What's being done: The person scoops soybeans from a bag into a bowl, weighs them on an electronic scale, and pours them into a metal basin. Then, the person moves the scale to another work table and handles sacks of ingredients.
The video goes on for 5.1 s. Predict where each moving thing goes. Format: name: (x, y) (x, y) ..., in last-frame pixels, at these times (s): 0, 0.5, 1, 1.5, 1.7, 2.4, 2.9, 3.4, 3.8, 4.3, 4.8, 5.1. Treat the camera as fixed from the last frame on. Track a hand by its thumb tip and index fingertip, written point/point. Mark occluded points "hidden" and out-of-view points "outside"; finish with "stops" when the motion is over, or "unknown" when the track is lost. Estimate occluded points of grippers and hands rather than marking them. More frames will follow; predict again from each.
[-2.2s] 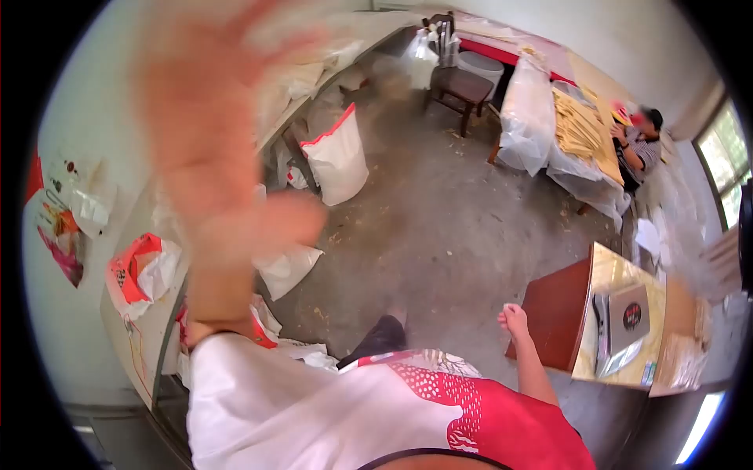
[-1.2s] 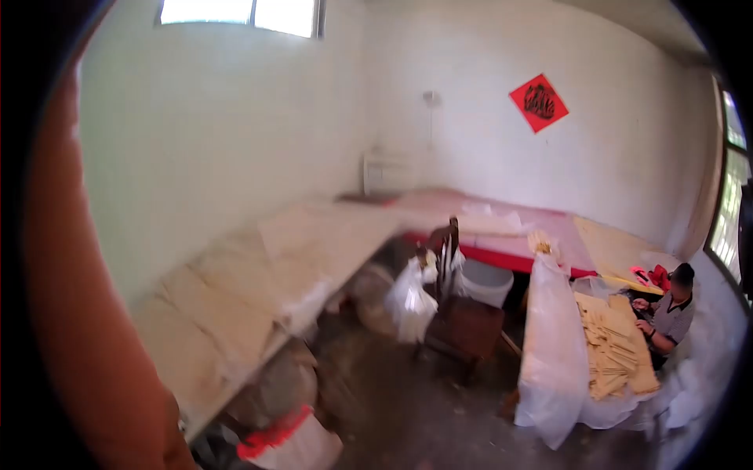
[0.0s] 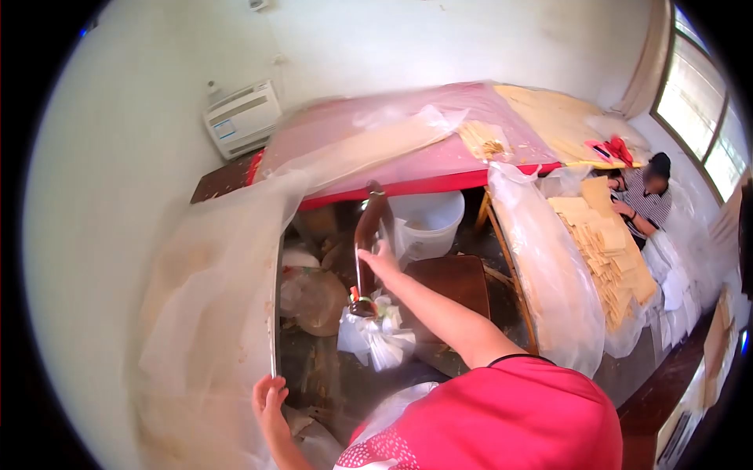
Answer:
dark wooden chair: (412, 276) (426, 274) (466, 257) (412, 275) stops
clear plastic bag of soybeans: (312, 300) (312, 300) (312, 300) (312, 300) (312, 300) (305, 288) (301, 274) (315, 258) (313, 262) (318, 267) (326, 271) (330, 276)
left hand: (274, 390)/(271, 378) (275, 355)/(275, 345) (303, 330)/(305, 325) (314, 296)/(313, 296) (299, 285)/(298, 286) (281, 303)/(280, 308) (278, 285)/(274, 289) (301, 272)/(298, 274) (314, 263)/(314, 264) (318, 266)/(322, 269) (321, 291)/(316, 287) (319, 282)/(318, 279)
right hand: (360, 252)/(376, 242) (378, 239)/(395, 229) (434, 234)/(437, 229) (355, 277)/(355, 263) (339, 293)/(342, 285) (313, 307)/(315, 303) (323, 270)/(324, 269) (342, 245)/(344, 243) (342, 257)/(342, 254) (337, 268)/(334, 263) (320, 268)/(320, 254) (327, 264)/(329, 249)

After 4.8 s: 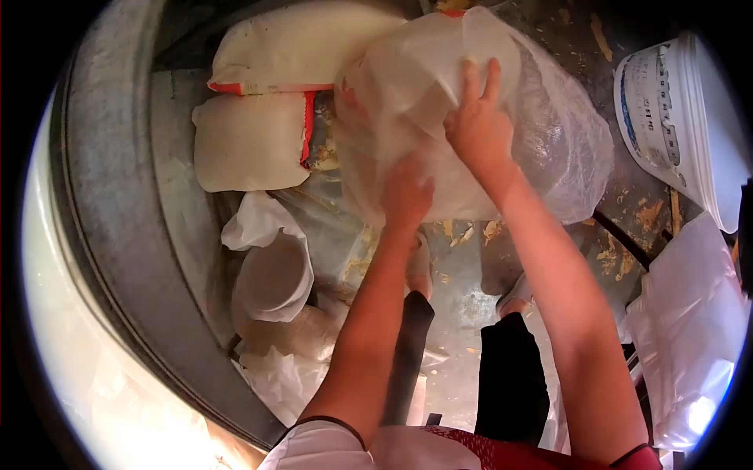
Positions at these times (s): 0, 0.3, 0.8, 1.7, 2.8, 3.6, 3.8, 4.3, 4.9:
clear plastic bag of soybeans: (471, 129) (471, 136) (406, 167) (441, 176) (433, 143) (495, 70) stops
small white plastic bucket: (441, 76) (448, 69) (353, 104) (426, 132) (410, 111) (389, 103) (409, 111) (511, 187) (575, 278)
wide white basin: (274, 275) (274, 275) (274, 275) (274, 275) (274, 275) (274, 275) (274, 275) (276, 271) (359, 294)
left hand: (432, 172)/(421, 154) (433, 140)/(430, 125) (395, 202)/(386, 191) (399, 247)/(405, 227) (389, 136)/(384, 133) (297, 250)/(297, 247) (307, 275)/(303, 278) (268, 282)/(266, 282) (321, 271)/(311, 264)
right hand: (457, 120)/(469, 70) (483, 108)/(506, 64) (418, 126)/(381, 104) (464, 168)/(444, 125) (431, 133)/(439, 96) (458, 135)/(458, 96) (474, 154)/(472, 123) (543, 247)/(548, 227) (588, 362)/(598, 323)

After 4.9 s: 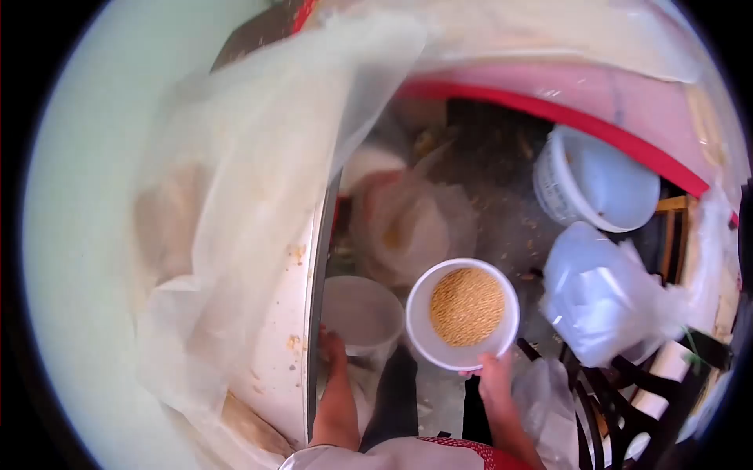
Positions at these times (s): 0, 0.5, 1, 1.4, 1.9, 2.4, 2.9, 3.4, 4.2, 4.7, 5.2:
small white plastic bucket: (462, 314) (511, 411) outside outside outside outside outside outside hidden hidden hidden
wide white basin: (358, 315) (422, 386) outside outside outside hidden hidden hidden hidden hidden hidden
left hand: (331, 330)/(325, 325) (442, 344)/(443, 321) (483, 441)/(492, 431) outside outside unknown
right hand: (481, 358)/(487, 339) (517, 448)/(549, 418) outside outside outside outside outside outside unknown

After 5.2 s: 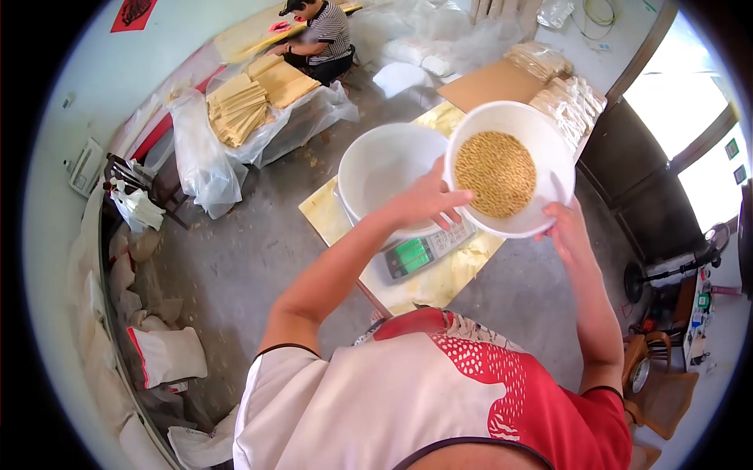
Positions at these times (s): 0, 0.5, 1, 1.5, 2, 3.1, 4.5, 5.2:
small white plastic bucket: (509, 169) (423, 145) (418, 126) (422, 123) (420, 117) (420, 116) (423, 110) (418, 120)
left hand: (470, 195)/(458, 166) (386, 155)/(396, 153) (385, 144)/(394, 145) (382, 163)/(377, 159) (436, 136)/(425, 122) (422, 134)/(421, 118) (425, 134)/(425, 125) (418, 131)/(420, 112)
right hand: (547, 206)/(544, 182) (466, 172)/(479, 137) (458, 163)/(469, 131) (464, 154)/(476, 127) (462, 153)/(473, 125) (462, 150)/(474, 123) (462, 144)/(476, 117) (458, 145)/(473, 120)

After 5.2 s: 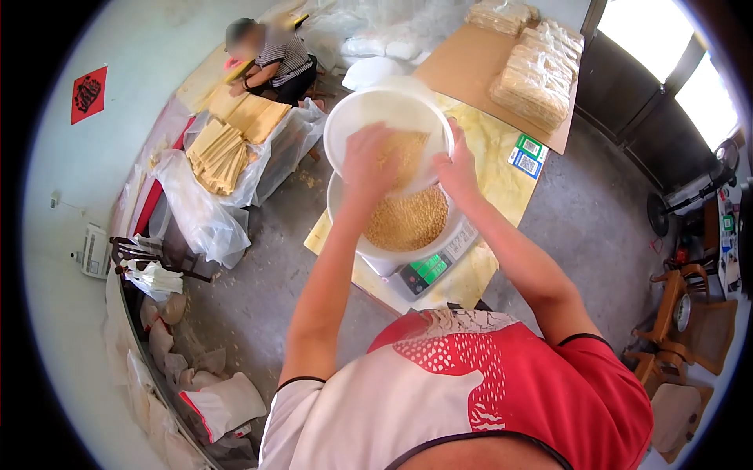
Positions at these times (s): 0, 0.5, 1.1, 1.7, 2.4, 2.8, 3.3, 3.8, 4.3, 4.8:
small white plastic bucket: (388, 139) (304, 168) (264, 232) (291, 264) (289, 290) (295, 276) (303, 280) (306, 281) (324, 309) (276, 350)
left hand: (392, 154)/(387, 133) (305, 216)/(310, 199) (277, 274)/(274, 259) (303, 305)/(300, 288) (306, 326)/(302, 310) (310, 315)/(308, 300) (315, 319)/(312, 304) (317, 320)/(315, 305) (343, 338)/(334, 322) (299, 370)/(293, 357)
right hand: (441, 155)/(450, 120) (371, 167)/(363, 139) (380, 225)/(382, 223) (286, 256)/(289, 253) (397, 221)/(393, 206) (387, 232)/(388, 222) (387, 200)/(390, 203) (360, 199)/(363, 202) (324, 326)/(311, 313) (285, 354)/(288, 345)

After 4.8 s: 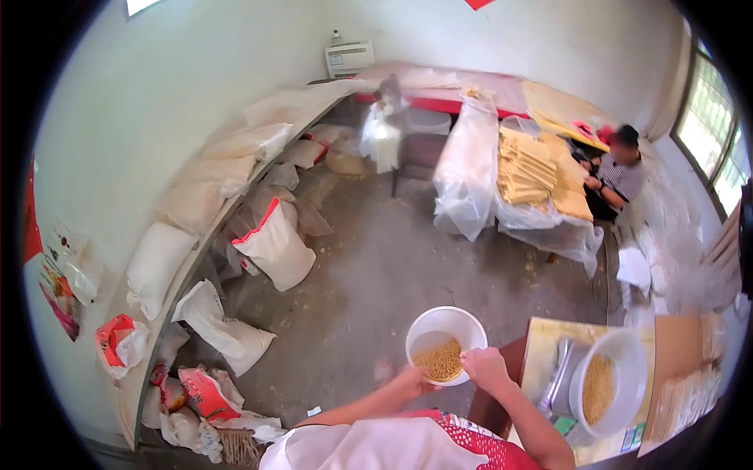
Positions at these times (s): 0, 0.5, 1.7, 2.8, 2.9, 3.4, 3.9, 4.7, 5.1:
clear plastic bag of soybeans: (347, 156) (347, 156) (347, 156) (355, 149) (355, 147) (358, 135) (367, 133) (357, 139) (349, 128)
small white plastic bucket: (446, 345) (345, 235) (330, 129) (359, 128) (358, 129) (355, 130) (361, 138) (345, 124) (345, 122)
left hand: (430, 373)/(436, 359) (338, 254)/(342, 248) (319, 131)/(323, 137) (347, 143)/(344, 143) (345, 138)/(341, 138) (339, 133)/(339, 130) (336, 134)/(335, 135) (331, 140)/(329, 143) (336, 133)/(335, 132)
right hand: (461, 364)/(466, 360) (365, 265)/(363, 254) (336, 130)/(339, 130) (358, 130)/(359, 131) (357, 130)/(358, 131) (346, 133)/(347, 134) (343, 144)/(344, 145) (344, 126)/(344, 126) (348, 127)/(350, 127)

